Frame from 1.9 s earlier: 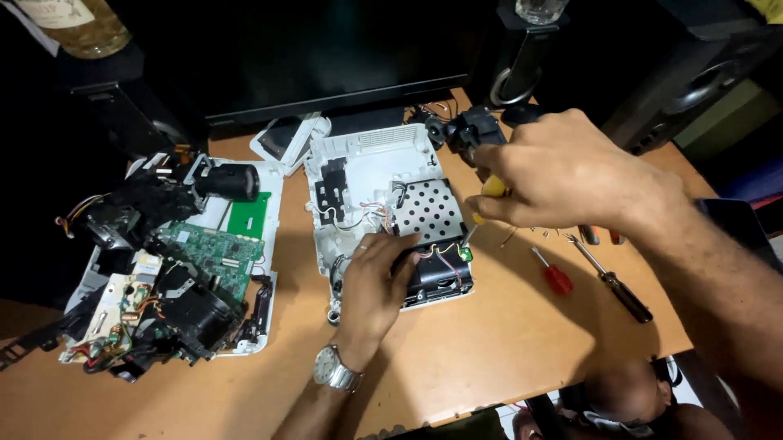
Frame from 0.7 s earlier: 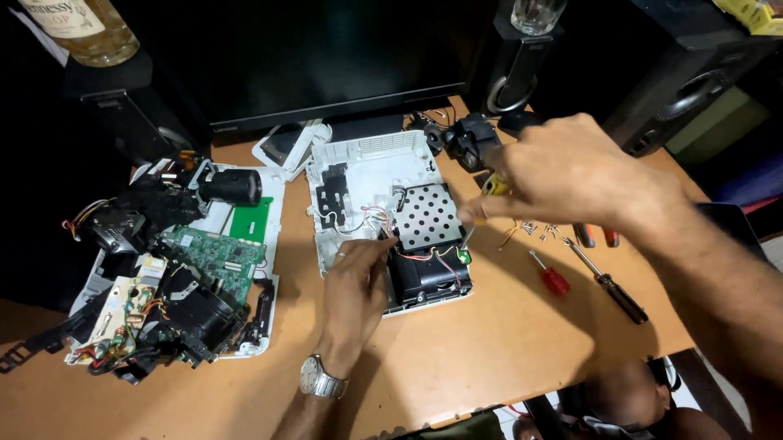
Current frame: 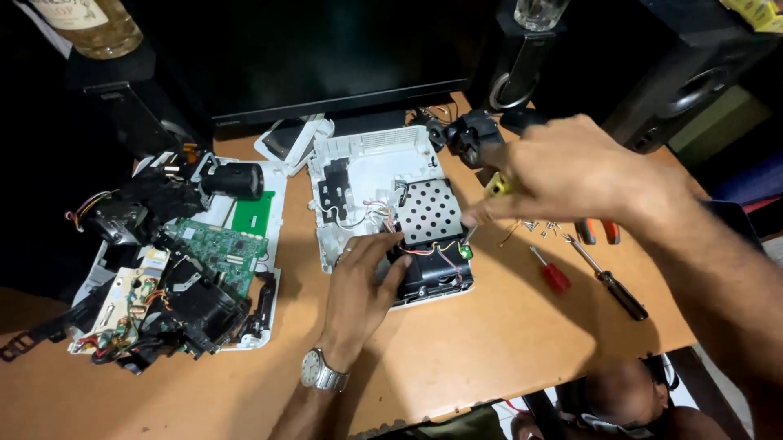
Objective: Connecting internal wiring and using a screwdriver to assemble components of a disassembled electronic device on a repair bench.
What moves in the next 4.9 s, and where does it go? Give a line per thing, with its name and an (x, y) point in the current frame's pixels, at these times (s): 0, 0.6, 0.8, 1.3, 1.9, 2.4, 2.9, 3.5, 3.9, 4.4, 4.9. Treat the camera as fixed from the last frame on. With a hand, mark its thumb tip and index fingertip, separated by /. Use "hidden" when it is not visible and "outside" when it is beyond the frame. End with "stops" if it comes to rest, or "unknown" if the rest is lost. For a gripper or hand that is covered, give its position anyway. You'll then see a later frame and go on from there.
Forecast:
yellow-handled screwdriver: (489, 197) (488, 198) (486, 201) (490, 204) (557, 195) (500, 226) (490, 222) (501, 232) stops
white projector casing with perforated metal plate and wiring: (390, 218) (390, 218) (390, 218) (390, 218) (390, 218) (390, 218) (393, 220) (397, 225) (401, 243) (390, 242) (396, 235)
left hand: (404, 258)/(401, 237) (422, 275)/(402, 232) (420, 275)/(406, 234) (426, 279)/(410, 237) (444, 299)/(445, 263) (336, 240)/(340, 222) (315, 242)/(313, 230) (331, 252)/(327, 267) (360, 282)/(347, 276) (391, 297)/(368, 310) (412, 310)/(415, 310)
right hand: (470, 221)/(517, 178) (477, 196)/(490, 173) (488, 217)/(484, 181) (495, 218)/(487, 193) (553, 185)/(579, 168) (512, 263)/(507, 251) (498, 268)/(493, 251) (471, 288)/(475, 272) (492, 268)/(492, 251) (473, 212)/(490, 193) (466, 180)/(472, 165)

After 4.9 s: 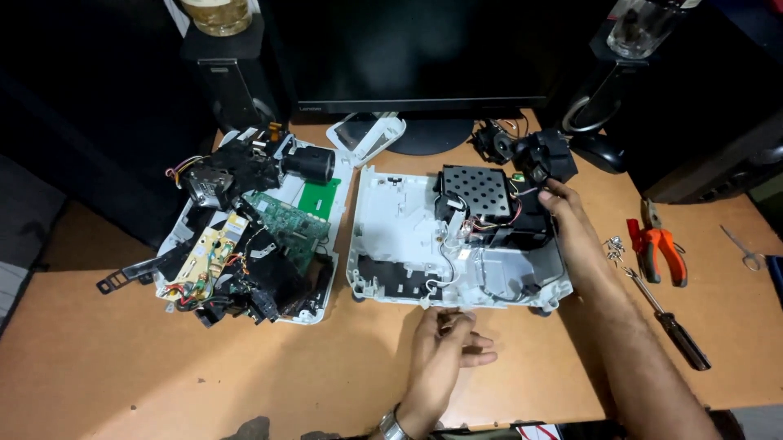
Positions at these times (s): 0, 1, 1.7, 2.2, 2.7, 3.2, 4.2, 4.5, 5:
left hand: (469, 313)/(469, 315) (432, 264)/(444, 251) (435, 263)/(448, 250) (437, 267)/(453, 252) (433, 262)/(445, 252) (442, 265)/(451, 257) (445, 264)/(452, 253) (437, 261)/(443, 253) (443, 252)/(441, 256)
right hand: (546, 194)/(548, 179) (478, 263)/(472, 258) (478, 264)/(465, 255) (476, 263)/(466, 258) (477, 261)/(472, 261) (474, 258)/(474, 264) stops

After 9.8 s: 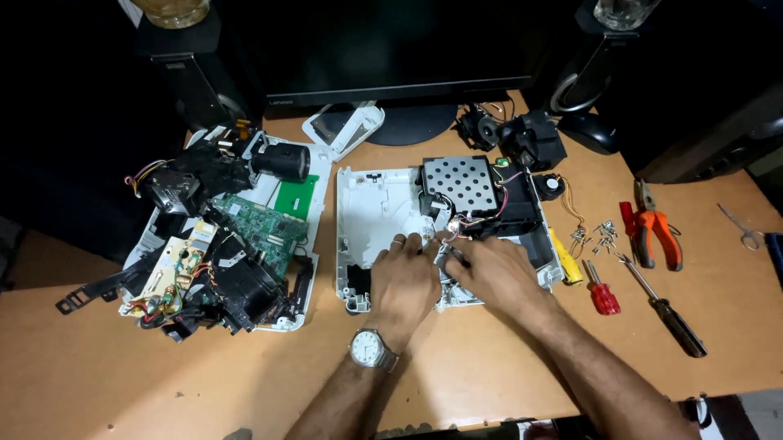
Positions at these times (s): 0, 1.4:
left hand: (426, 262)/(435, 247) (444, 312)/(427, 298)
right hand: (447, 265)/(456, 264) (528, 209)/(518, 203)

